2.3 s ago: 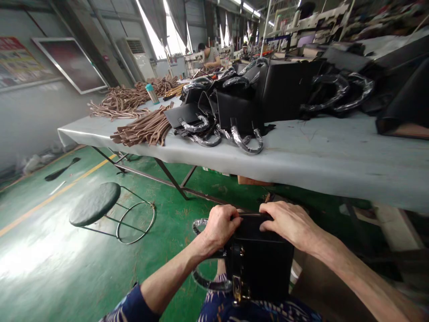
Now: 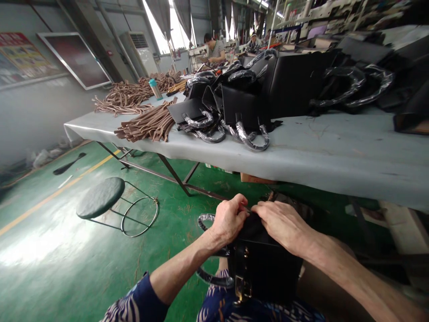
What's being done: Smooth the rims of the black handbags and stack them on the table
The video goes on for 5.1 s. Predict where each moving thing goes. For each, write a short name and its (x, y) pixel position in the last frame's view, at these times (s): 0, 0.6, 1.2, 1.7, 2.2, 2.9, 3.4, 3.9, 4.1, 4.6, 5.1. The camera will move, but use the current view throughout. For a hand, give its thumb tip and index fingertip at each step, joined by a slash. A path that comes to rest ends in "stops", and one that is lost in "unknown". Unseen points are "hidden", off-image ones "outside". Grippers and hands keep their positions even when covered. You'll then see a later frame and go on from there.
black handbag with plastic-wrapped handles and gold clasp: (261, 263) (260, 268) (261, 268) (275, 265) (289, 261) (251, 261) (246, 260) (244, 267) (247, 265) (244, 257) (244, 258)
left hand: (245, 216)/(248, 209) (233, 230)/(240, 220) (241, 234)/(255, 229) unknown
right hand: (262, 215)/(253, 218) (258, 222)/(266, 235) (259, 232)/(256, 234) (271, 254)/(270, 253) (313, 252)/(295, 245) (276, 223)/(283, 236) (269, 226)/(263, 224) (259, 217)/(262, 226) (259, 208)/(253, 213) (258, 216)/(259, 213) (259, 208)/(262, 216)

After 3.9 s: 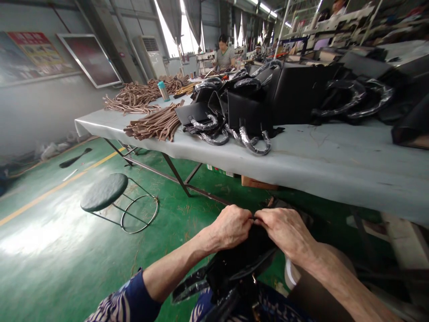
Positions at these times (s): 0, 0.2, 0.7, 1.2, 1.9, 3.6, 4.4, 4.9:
black handbag with plastic-wrapped handles and gold clasp: (240, 264) (243, 262) (240, 255) (240, 255) (246, 256) (276, 268) (249, 265) (244, 250)
left hand: (250, 222)/(251, 230) (242, 217)/(242, 227) (235, 213)/(242, 211) (241, 216)/(242, 214) (246, 206)/(242, 208) (246, 222)/(253, 210) (207, 227)/(216, 227) (210, 219)/(216, 221)
right hand: (256, 218)/(259, 226) (257, 208)/(251, 214) (256, 217)/(257, 214) (257, 210)/(259, 217) (254, 229)/(251, 226) unknown

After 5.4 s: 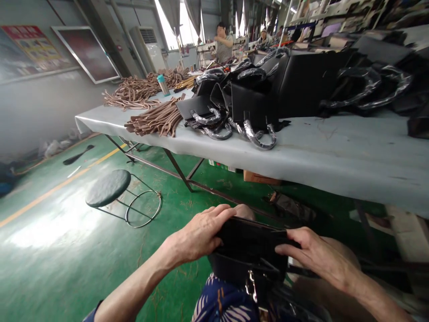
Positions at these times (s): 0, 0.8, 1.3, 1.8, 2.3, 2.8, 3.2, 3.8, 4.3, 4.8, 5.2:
black handbag with plastic-wrapped handles and gold clasp: (249, 254) (251, 261) (251, 258) (247, 257) (247, 257) (243, 263) (243, 261) (248, 260) (249, 256) stops
left hand: (213, 242)/(232, 217) (219, 250)/(233, 240) (232, 235)/(228, 244) (228, 233)/(223, 240) (231, 235)/(227, 242) (234, 243)/(232, 250) (231, 236)/(231, 242) (230, 233)/(228, 240) (227, 229)/(224, 237) (228, 231)/(225, 238) (227, 227)/(225, 234)
right hand: (277, 249)/(283, 255) (280, 248)/(282, 254) (276, 244)/(275, 242) (275, 235)/(269, 222) (263, 236)/(253, 227) (254, 275)/(244, 238) (258, 262)/(243, 236) (275, 257)/(259, 231) (278, 236)/(269, 224) (269, 231)/(262, 226) (267, 226)/(261, 227)

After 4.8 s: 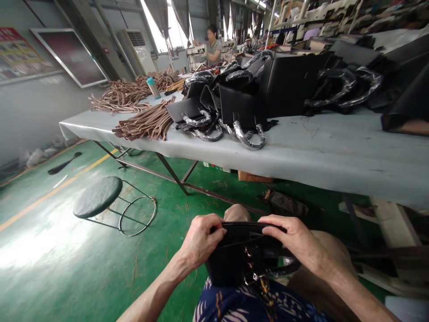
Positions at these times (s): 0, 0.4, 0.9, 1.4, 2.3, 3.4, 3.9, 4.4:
black handbag with plastic-wrapped handles and gold clasp: (243, 254) (242, 253) (248, 251) (248, 249) (246, 258) (282, 258) (272, 258) (274, 256)
left hand: (222, 231)/(220, 238) (222, 228)/(220, 234) (232, 218)/(228, 224) (229, 215)/(229, 220) (242, 228)/(237, 223) (230, 219)/(244, 216) (242, 226)/(246, 215) (242, 212)/(246, 217)
right hand: (262, 228)/(256, 223) (261, 224)/(255, 225) (267, 221)/(262, 223) (265, 220)/(263, 224) (241, 219)/(236, 222) (269, 216)/(272, 225) (261, 218)/(268, 226) (262, 221)/(272, 225)

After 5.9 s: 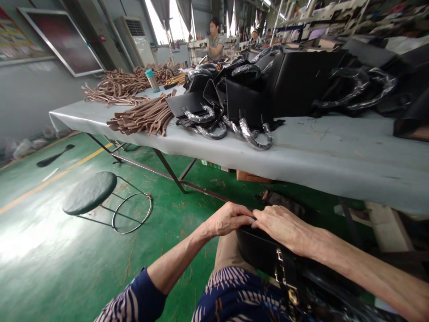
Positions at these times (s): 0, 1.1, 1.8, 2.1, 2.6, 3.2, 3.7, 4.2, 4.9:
black handbag with plastic-wrapped handles and gold clasp: (282, 264) (260, 243) (234, 254) (235, 252) (238, 255) (239, 257) (237, 259) (238, 260) (242, 262)
left hand: (255, 221)/(254, 227) (243, 238)/(241, 209) (221, 230)/(227, 223) (222, 227)/(228, 225) (224, 231)/(231, 231) (225, 233)/(231, 230) (218, 214)/(218, 232) (222, 221)/(217, 232) (226, 223)/(225, 234)
right hand: (254, 221)/(260, 228) (270, 197)/(284, 209) (266, 221)/(283, 230) (268, 228)/(265, 228) (250, 221)/(239, 220) (247, 220)/(245, 226) (245, 224)/(241, 229) (245, 227)/(240, 231) (242, 224)/(244, 232)

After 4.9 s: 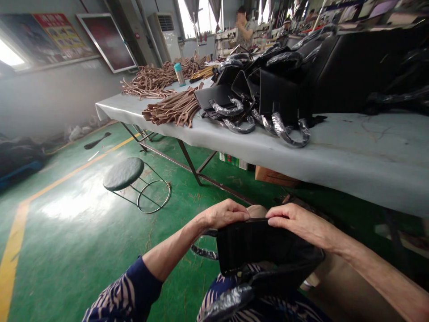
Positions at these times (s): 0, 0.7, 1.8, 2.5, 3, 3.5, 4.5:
black handbag with plastic-wrapped handles and gold clasp: (265, 258) (260, 258) (258, 257) (258, 258) (257, 259) (255, 262) (264, 259)
left hand: (250, 217)/(247, 228) (248, 216)/(244, 227) (231, 210)/(235, 223) (233, 215)/(223, 227) (233, 219)/(228, 232) (219, 212)/(226, 221) (231, 227)/(233, 235)
right hand: (267, 221)/(268, 230) (259, 219)/(256, 224) (251, 216)/(252, 226) (250, 216)/(246, 222) (236, 219)/(246, 232) (234, 221)/(243, 234) (261, 225)/(269, 237)

